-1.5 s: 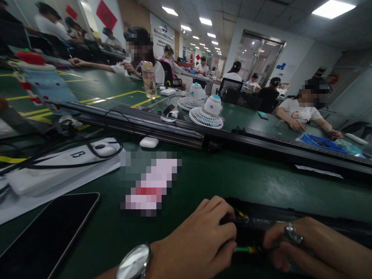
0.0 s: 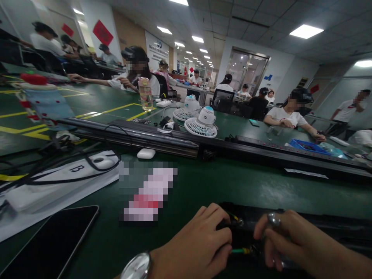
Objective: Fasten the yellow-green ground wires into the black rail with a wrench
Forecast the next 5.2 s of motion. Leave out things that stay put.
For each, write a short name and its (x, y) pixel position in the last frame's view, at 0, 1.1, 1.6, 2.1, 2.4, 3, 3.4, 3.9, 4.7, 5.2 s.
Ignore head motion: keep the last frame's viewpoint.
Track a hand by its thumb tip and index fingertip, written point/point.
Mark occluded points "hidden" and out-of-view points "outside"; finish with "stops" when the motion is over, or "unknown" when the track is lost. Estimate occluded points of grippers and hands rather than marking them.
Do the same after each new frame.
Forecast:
silver combination wrench: (266, 234) (264, 237) (261, 236) (267, 242) (279, 245) (278, 242) (278, 243) (281, 240) (280, 236) (274, 236)
right hand: (262, 234)/(256, 246) (270, 247)/(257, 256) (252, 245)/(254, 256) (263, 247)/(253, 248) (271, 241)/(258, 247) (270, 241)/(261, 253) (269, 244)/(261, 257) (273, 241)/(266, 252) (275, 243)/(267, 249) (276, 242)/(266, 245)

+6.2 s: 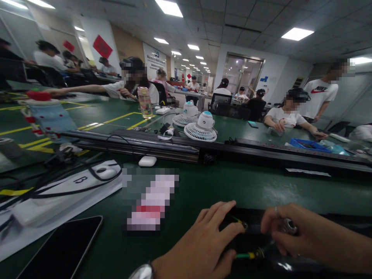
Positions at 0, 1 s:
right hand: (277, 242)/(265, 240) (276, 236)/(273, 241)

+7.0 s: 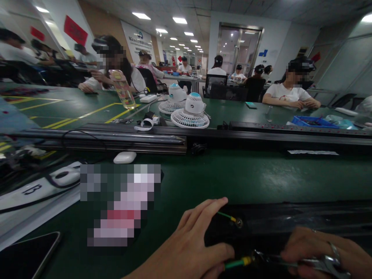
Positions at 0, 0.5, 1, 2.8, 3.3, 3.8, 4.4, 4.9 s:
silver combination wrench: hidden hidden hidden hidden hidden (280, 241) (277, 238) (293, 243)

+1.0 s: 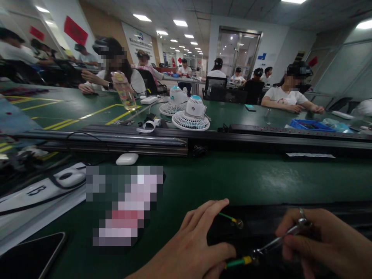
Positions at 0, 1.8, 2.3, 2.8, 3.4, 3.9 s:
silver combination wrench: hidden hidden hidden (279, 241) (277, 237) (291, 242)
left hand: (208, 259)/(236, 257) (207, 264)/(234, 262) (208, 264)/(234, 261) (209, 269)/(233, 261) (206, 261)/(237, 253) (207, 260)/(236, 254)

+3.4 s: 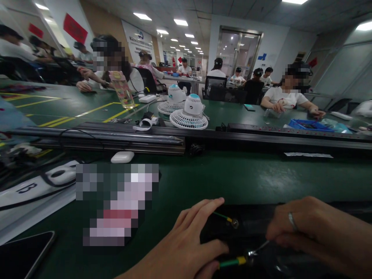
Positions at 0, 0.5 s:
silver combination wrench: (272, 239) (287, 243)
right hand: (277, 240)/(273, 256) (278, 248)/(279, 264)

